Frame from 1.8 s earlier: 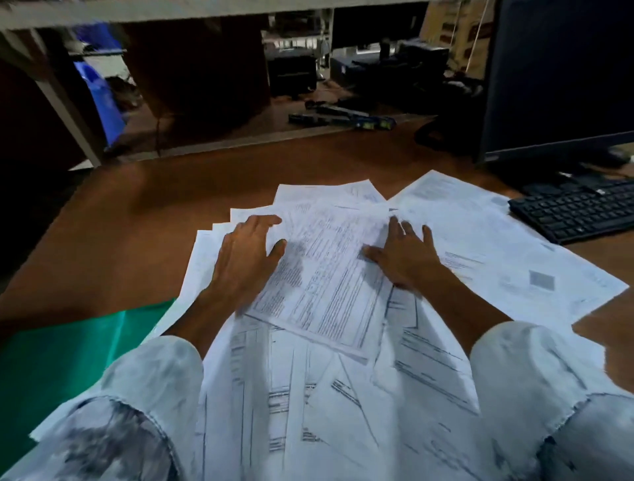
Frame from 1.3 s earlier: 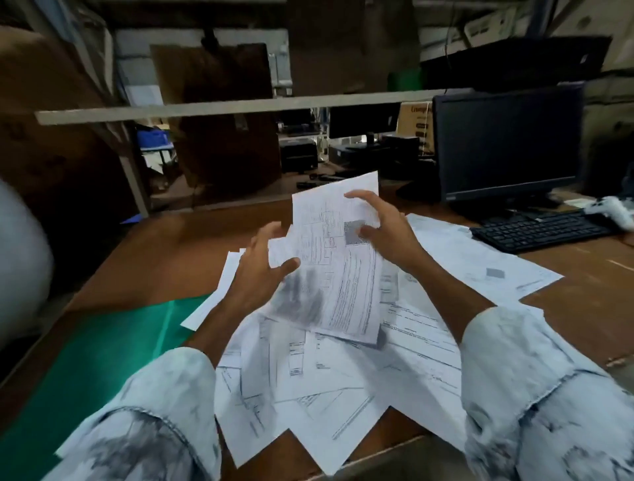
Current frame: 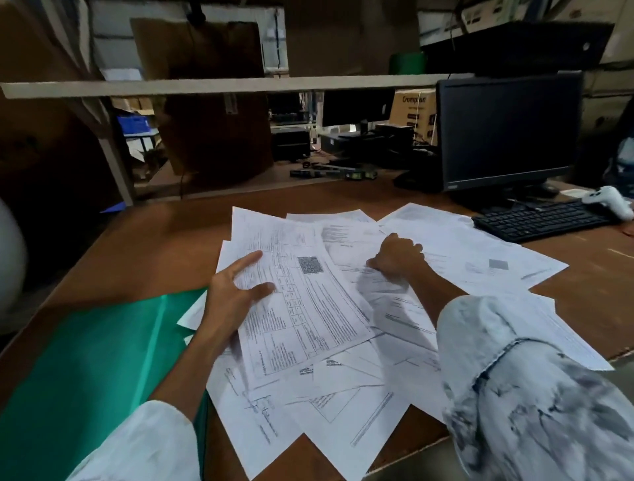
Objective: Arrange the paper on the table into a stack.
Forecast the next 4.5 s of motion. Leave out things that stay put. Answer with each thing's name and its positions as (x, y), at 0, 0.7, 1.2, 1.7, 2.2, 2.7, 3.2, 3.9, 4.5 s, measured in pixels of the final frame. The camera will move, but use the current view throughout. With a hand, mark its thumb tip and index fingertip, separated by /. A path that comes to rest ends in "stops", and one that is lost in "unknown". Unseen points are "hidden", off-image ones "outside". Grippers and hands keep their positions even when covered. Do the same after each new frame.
white invoice sheet: (362, 263) (362, 241) (350, 202) (295, 280) (314, 252) (319, 293) (314, 289) (307, 288) hidden
white invoice sheet: hidden hidden hidden (462, 295) (456, 310) (456, 308) (456, 306) (409, 222) (306, 289)
left hand: (274, 283)/(262, 253) (265, 281)/(256, 256) (259, 276)/(263, 256) (267, 285)/(262, 262) (288, 268)/(267, 222) (286, 291)/(284, 256) (284, 291)/(283, 256) (273, 291)/(276, 257) (276, 287)/(252, 236)
right hand: (367, 260)/(395, 242) (385, 227)/(363, 221) (358, 225)/(356, 224) (327, 258)/(322, 245) (453, 280)/(474, 258) (461, 288)/(465, 265) (451, 276)/(442, 232) (415, 234)/(412, 221) (362, 253)/(370, 244)

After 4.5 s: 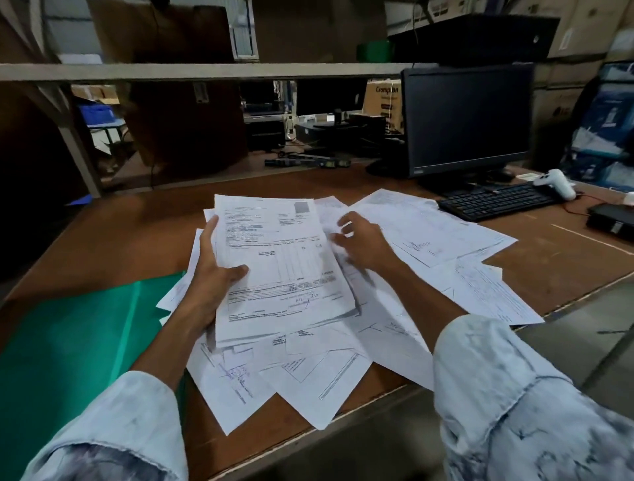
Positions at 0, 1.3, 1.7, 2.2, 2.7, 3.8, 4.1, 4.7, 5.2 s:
sheet with sideways printed table: hidden (387, 246) (381, 165) (290, 252) (296, 249) (306, 272) (299, 289) hidden hidden
white invoice sheet: hidden hidden hidden hidden hidden (385, 130) (326, 221) (304, 267) (305, 264)
white invoice sheet: hidden (374, 340) (374, 340) (374, 340) (374, 340) (374, 340) (374, 340) (374, 340) (399, 280)
left hand: (249, 267)/(224, 218) (253, 270)/(256, 238) (253, 271)/(256, 240) (221, 230)/(256, 232) (265, 253)/(232, 210) (269, 270)/(271, 237) (253, 238)/(269, 236) (272, 270)/(260, 236) (273, 268)/(251, 226)
right hand: (331, 233)/(339, 225) (418, 244)/(397, 229) (415, 160)/(408, 151) (331, 242)/(323, 235) (384, 234)/(398, 224) (410, 163)/(412, 147) (362, 236)/(356, 239) (383, 282)/(409, 263) (401, 221)/(408, 206)

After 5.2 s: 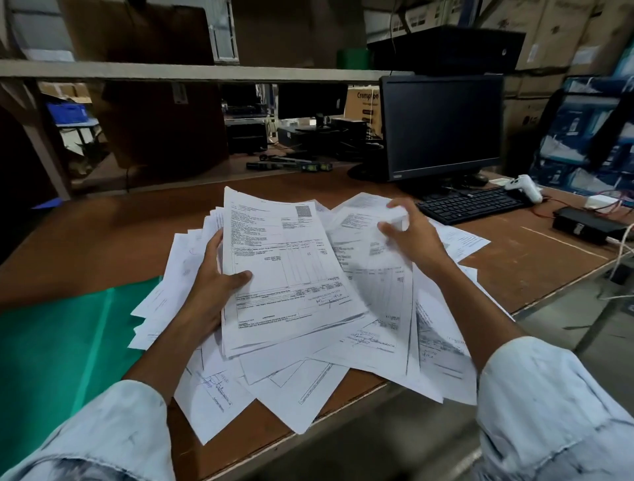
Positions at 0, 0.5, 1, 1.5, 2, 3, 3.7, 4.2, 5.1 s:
white invoice sheet: (374, 283) (377, 280) (378, 191) (286, 262) (282, 270) (274, 284) hidden hidden hidden
white invoice sheet: hidden hidden hidden hidden (362, 296) (318, 238) (280, 259) (278, 260) hidden
white invoice sheet: hidden hidden hidden (376, 230) (376, 230) (376, 230) (376, 230) (364, 224) (289, 267)
left hand: (253, 273)/(231, 230) (252, 274)/(238, 225) (246, 276)/(251, 243) (262, 271)/(237, 232) (260, 282)/(251, 243) (238, 244)/(244, 231) (244, 269)/(241, 235) (244, 269)/(240, 235) (251, 260)/(240, 232)
right hand: (380, 224)/(386, 210) (374, 266)/(362, 243) (369, 210)/(376, 203) (319, 248)/(310, 240) (337, 263)/(360, 243) (333, 249)/(331, 233) (369, 252)/(408, 238) (373, 235)/(373, 218) (313, 268)/(312, 260)

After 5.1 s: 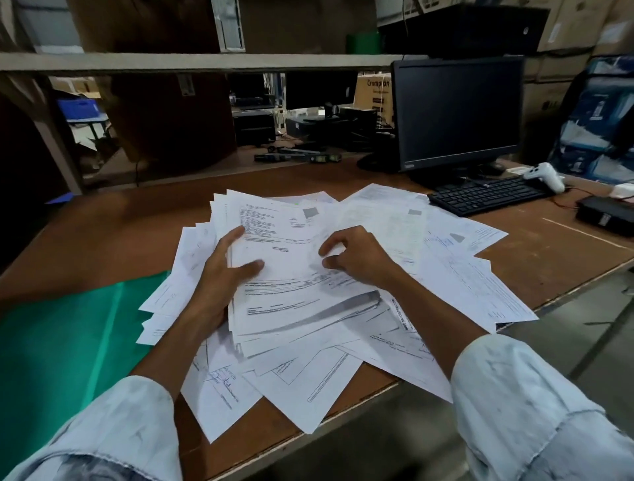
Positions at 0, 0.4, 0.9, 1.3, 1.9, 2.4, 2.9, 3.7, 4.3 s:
white invoice sheet: (297, 263) (286, 259) (284, 259) (282, 263) hidden hidden hidden hidden hidden
off-white itemized invoice sheet: (386, 228) (386, 228) (364, 216) (393, 160) (301, 259) (311, 251) (323, 271) (315, 270) hidden
stamped sheet with sideways text: (412, 291) (412, 291) (412, 291) (412, 291) (412, 291) (426, 283) (434, 274) (438, 177) (321, 271)
left hand: (259, 254)/(247, 226) (252, 262)/(251, 229) (252, 263)/(252, 230) (251, 263)/(250, 230) (260, 246)/(245, 224) (267, 252)/(263, 217) (281, 272)/(285, 238) (273, 268)/(277, 236) (280, 266)/(278, 244)
right hand: (322, 262)/(321, 254) (375, 244)/(414, 226) (382, 235)/(380, 213) (407, 153)/(404, 128) (344, 256)/(339, 244) (400, 236)/(414, 237) (433, 260)/(462, 234) (448, 187)/(446, 158) (337, 265)/(338, 245)

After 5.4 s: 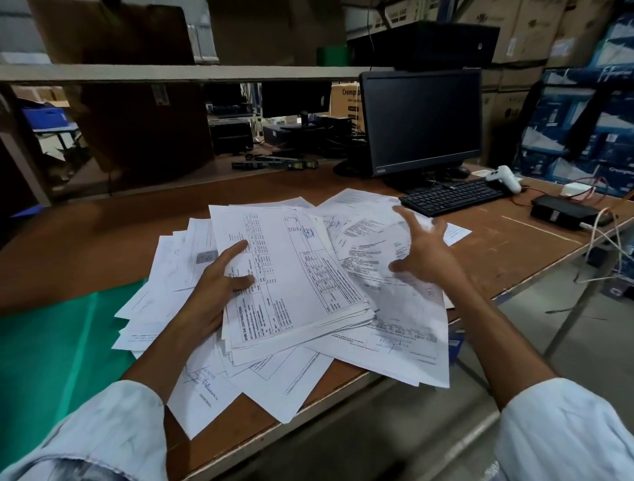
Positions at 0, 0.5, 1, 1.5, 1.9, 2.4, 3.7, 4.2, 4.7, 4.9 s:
small bunch of invoice sheets: (396, 293) (390, 276) (419, 169) (306, 237) (288, 254) (292, 260) (281, 258) hidden hidden hidden
white invoice sheet: hidden hidden hidden hidden hidden hidden (391, 147) (298, 249) (279, 257) (281, 259)
left hand: (254, 280)/(252, 243) (254, 276)/(251, 241) (253, 274)/(251, 241) (243, 249)/(253, 243) (261, 273)/(250, 243) (260, 266)/(256, 239) (250, 270)/(245, 234) (234, 242)/(241, 230) (242, 268)/(241, 232) (242, 269)/(243, 234)
right hand: (398, 271)/(391, 209) (395, 274)/(392, 231) (450, 175)/(455, 141) (335, 235)/(339, 218) (315, 248)/(312, 233) (322, 241)/(319, 229) (387, 168)/(395, 133) (331, 249)/(326, 232) (345, 225)/(356, 216) (387, 246)/(423, 231)

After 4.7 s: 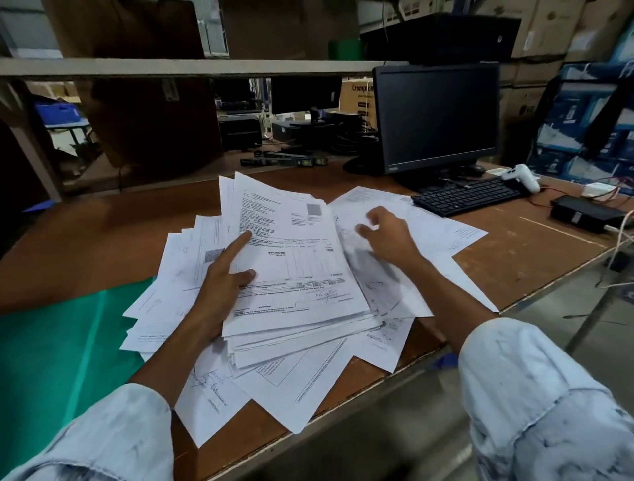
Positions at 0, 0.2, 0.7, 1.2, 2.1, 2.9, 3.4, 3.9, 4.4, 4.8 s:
form sheet with large QR code: (381, 268) (383, 257) (377, 241) (387, 137) (286, 257) (290, 259) (291, 268) hidden hidden hidden
mostly blank sheet with small table: (458, 286) (458, 286) (458, 286) (458, 286) (458, 286) (425, 266) (354, 106) (291, 258) (284, 257) (281, 252)
white invoice sheet: hidden hidden hidden hidden hidden (359, 227) (359, 227) (359, 227) (359, 227) (341, 216)
left hand: (251, 269)/(251, 231) (251, 270)/(252, 233) (250, 271)/(251, 235) (251, 272)/(252, 235) (255, 268)/(241, 222) (252, 273)/(258, 241) (251, 276)/(256, 242) (257, 259)/(259, 245) (251, 268)/(240, 232) (243, 269)/(245, 228)
right hand: (357, 225)/(368, 215) (400, 247)/(438, 231) (402, 234)/(385, 187) (405, 152)/(415, 123) (337, 232)/(347, 217) (414, 242)/(409, 218) (398, 132)/(396, 113) (338, 242)/(325, 234) (351, 242)/(375, 222) (382, 225)/(369, 218)

